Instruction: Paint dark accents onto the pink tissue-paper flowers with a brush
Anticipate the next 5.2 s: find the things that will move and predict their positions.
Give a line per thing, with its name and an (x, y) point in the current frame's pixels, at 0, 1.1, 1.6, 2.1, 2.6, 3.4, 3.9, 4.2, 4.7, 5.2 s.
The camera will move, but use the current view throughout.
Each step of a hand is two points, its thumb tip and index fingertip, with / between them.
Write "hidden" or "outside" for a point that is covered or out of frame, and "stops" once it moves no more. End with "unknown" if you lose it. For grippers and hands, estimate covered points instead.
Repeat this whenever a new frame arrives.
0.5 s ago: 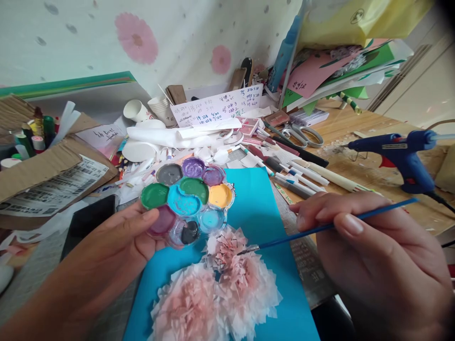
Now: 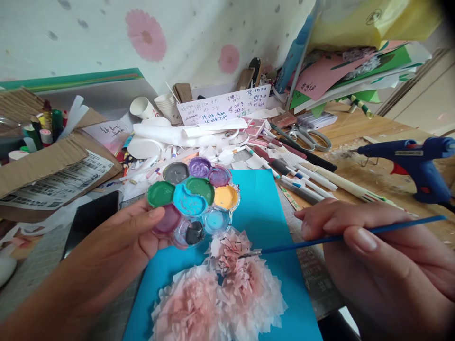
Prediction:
flower-shaped paint palette: (193, 200) (48, 315) outside outside outside (152, 187) (92, 213) (116, 202) (137, 182) (85, 182)
thin blue paintbrush: (341, 237) (286, 203) (288, 210) (291, 220) (297, 236) (266, 171) (282, 193) (275, 200) (265, 197) (232, 161)
left hand: (173, 207)/(179, 201) outside/(28, 336) unknown
right hand: (342, 227)/(333, 227) (321, 198)/(307, 190) unknown

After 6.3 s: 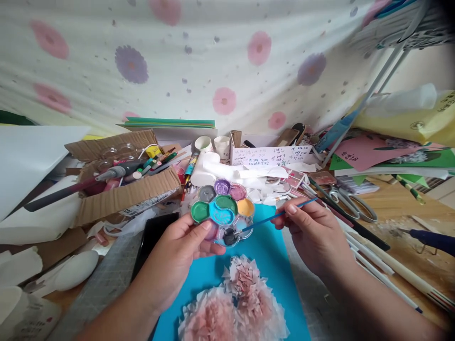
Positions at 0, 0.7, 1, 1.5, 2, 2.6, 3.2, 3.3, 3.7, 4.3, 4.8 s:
thin blue paintbrush: (276, 216) (280, 215) (281, 217) (289, 218) (279, 246) (277, 247) (283, 248) (285, 245) (279, 246) (283, 254) (283, 254)
right hand: (288, 206)/(286, 213) (293, 199)/(293, 210) (292, 201)/(293, 212) (305, 200)/(310, 211) (278, 216)/(287, 227) (274, 219)/(286, 232) (279, 222)/(291, 234) (281, 220)/(293, 233) (279, 225)/(287, 236) (283, 240)/(289, 253) (280, 242)/(288, 256)

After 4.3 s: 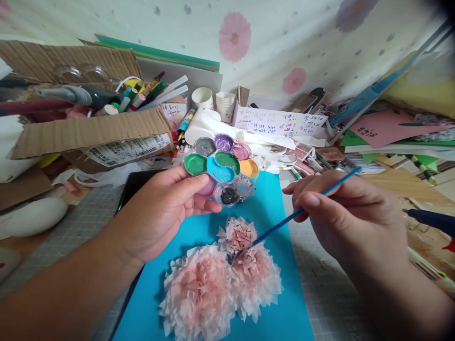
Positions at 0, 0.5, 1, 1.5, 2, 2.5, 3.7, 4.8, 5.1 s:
thin blue paintbrush: (297, 212) (297, 212) (297, 214) (312, 200) (305, 200) (302, 200) (306, 202) (297, 195) (293, 193)
left hand: (212, 175)/(216, 177) (213, 175)/(217, 177) (213, 175)/(218, 176) (213, 173)/(213, 179) (213, 174)/(212, 178) (213, 174)/(212, 178) (213, 174)/(209, 174) (217, 175)/(205, 177) (216, 175)/(204, 177)
right hand: (301, 196)/(306, 212) (296, 199)/(303, 216) (296, 200)/(304, 215) (313, 177)/(325, 194) (303, 177)/(312, 200) (302, 180)/(315, 203) (303, 177)/(314, 199) (298, 167)/(307, 183) (293, 166)/(299, 182)

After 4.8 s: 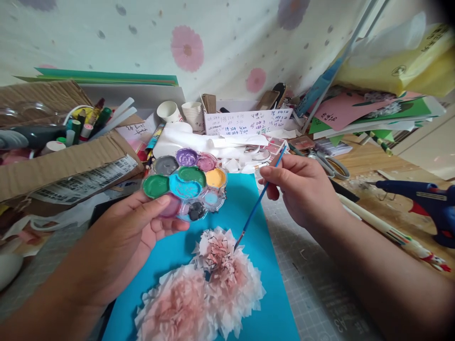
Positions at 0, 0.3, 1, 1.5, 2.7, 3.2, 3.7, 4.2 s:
flower-shaped paint palette: (186, 185) (187, 184) (186, 185) (182, 183) (172, 179) (176, 180) stops
thin blue paintbrush: (260, 197) (259, 194) (257, 195) (254, 177) (254, 189) (250, 185) (248, 188) (244, 191)
left hand: (177, 194)/(166, 198) (177, 193)/(166, 198) (180, 196)/(175, 199) (173, 194)/(179, 193) (164, 187)/(160, 190) (166, 190)/(161, 191) (170, 188)/(164, 190) (169, 188)/(167, 190)
right hand: (257, 168)/(268, 183) (254, 168)/(262, 183) (252, 168)/(260, 182) (274, 151)/(273, 164) (256, 160)/(260, 174) (255, 163)/(257, 177) (251, 165)/(254, 179) (250, 166)/(253, 180)

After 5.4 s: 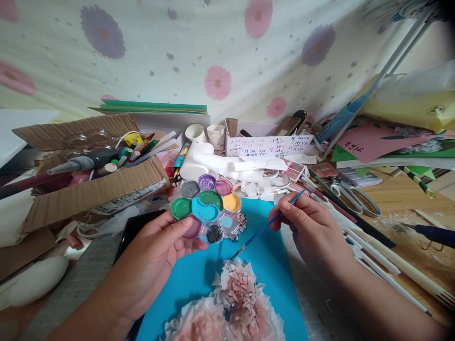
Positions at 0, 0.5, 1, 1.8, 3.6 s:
thin blue paintbrush: (267, 225) (268, 227) (278, 224) (276, 227) (279, 219)
right hand: (279, 199)/(278, 213) (279, 202)/(278, 215) (285, 198)/(287, 211) (284, 202)/(283, 216) (292, 193)/(292, 206)

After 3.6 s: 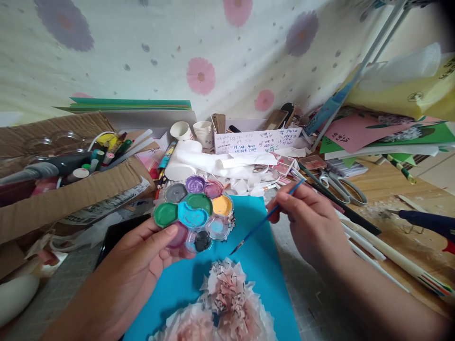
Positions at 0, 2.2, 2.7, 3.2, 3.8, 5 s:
right hand: (279, 189)/(279, 203) (270, 199)/(272, 213) (269, 199)/(272, 213) (276, 193)/(279, 207) (268, 199)/(273, 213) (275, 194)/(278, 208)

